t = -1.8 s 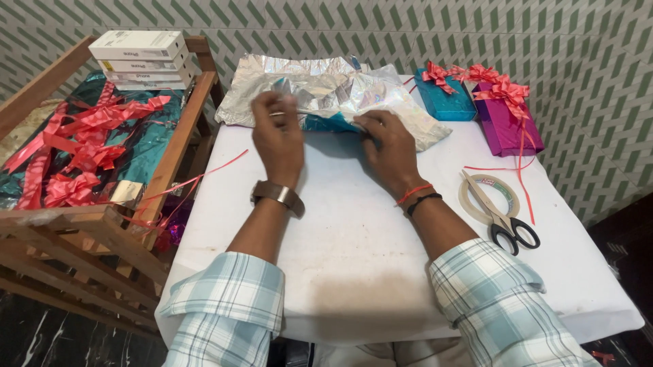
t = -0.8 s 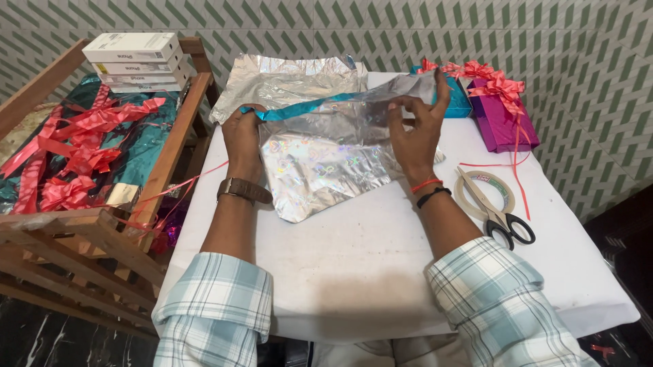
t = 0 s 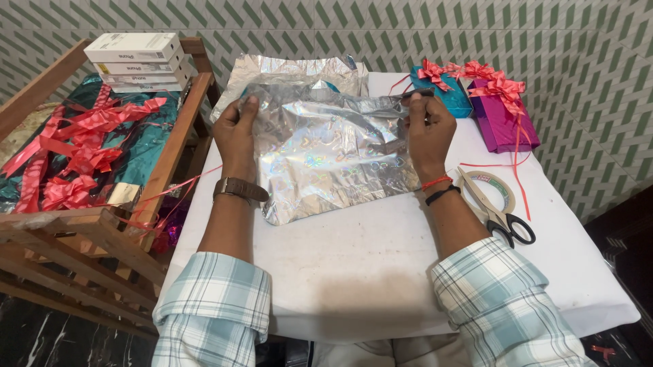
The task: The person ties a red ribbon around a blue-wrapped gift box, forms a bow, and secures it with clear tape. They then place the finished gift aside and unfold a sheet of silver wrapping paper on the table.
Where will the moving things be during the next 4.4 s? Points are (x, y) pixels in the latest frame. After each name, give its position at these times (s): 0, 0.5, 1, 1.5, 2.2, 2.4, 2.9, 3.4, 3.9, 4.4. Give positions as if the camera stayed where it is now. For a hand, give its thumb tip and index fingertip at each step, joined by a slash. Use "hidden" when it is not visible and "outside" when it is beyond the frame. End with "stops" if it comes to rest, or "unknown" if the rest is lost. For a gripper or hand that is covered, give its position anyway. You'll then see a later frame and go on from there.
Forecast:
silver wrapping sheet with blue backing: (335, 151) (334, 141) (338, 111) (329, 105) (365, 182) (366, 190) (365, 199) (357, 202) (367, 202) (376, 190)
left hand: (254, 102)/(256, 102) (243, 104)/(251, 107) (248, 120)/(254, 114) (250, 102)/(264, 102) (289, 117)/(286, 124) (302, 114)/(300, 115) (364, 315)/(343, 255) (290, 285)/(292, 269) (290, 268)/(291, 257) (315, 244)/(316, 234)
right hand: (416, 97)/(407, 112) (419, 89)/(424, 77) (320, 174)/(325, 128) (346, 149)/(342, 141) (400, 256)/(395, 237) (384, 285)/(387, 252) (388, 307)/(387, 262) (383, 303)/(390, 256) (385, 307)/(396, 265) (389, 275)/(388, 243)

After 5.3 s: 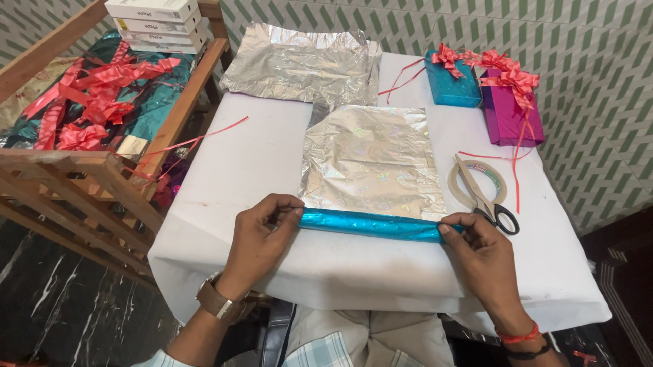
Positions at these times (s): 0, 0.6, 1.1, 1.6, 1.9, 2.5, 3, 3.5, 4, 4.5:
left hand: (300, 212)/(302, 205) (297, 212)/(298, 188) (296, 210)/(299, 203) (293, 209)/(296, 187) (294, 209)/(300, 202) (294, 211)/(303, 201) (295, 213)/(302, 205) (306, 219)/(299, 217) (300, 215)/(301, 198) (298, 208)/(295, 207)
right hand: (442, 231)/(443, 222) (447, 232)/(444, 224) (447, 232)/(443, 223) (449, 231)/(444, 223) (450, 229)/(445, 221) (448, 228)/(443, 218) (451, 228)/(445, 223) (453, 231)/(445, 224) (452, 228)/(449, 215) (457, 228)/(453, 219)

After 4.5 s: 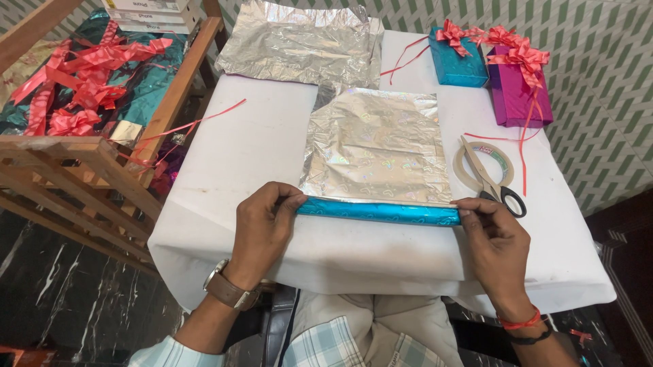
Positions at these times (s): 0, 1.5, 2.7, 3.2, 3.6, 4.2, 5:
silver wrapping sheet with blue backing: (377, 156) (382, 173) (369, 163) (365, 161) (365, 158) (370, 161) (379, 165)
left hand: (299, 196)/(296, 195) (380, 296)/(372, 231) (367, 293)/(362, 223) (366, 283)/(362, 224) (360, 274)/(359, 222) (362, 278)/(361, 224) (365, 281)/(362, 226)
right hand: (465, 213)/(460, 204) (453, 216)/(440, 217) (300, 124)/(312, 102) (290, 116)/(310, 86) (328, 183)/(333, 152) (375, 150)/(394, 122) (383, 110)/(406, 89)

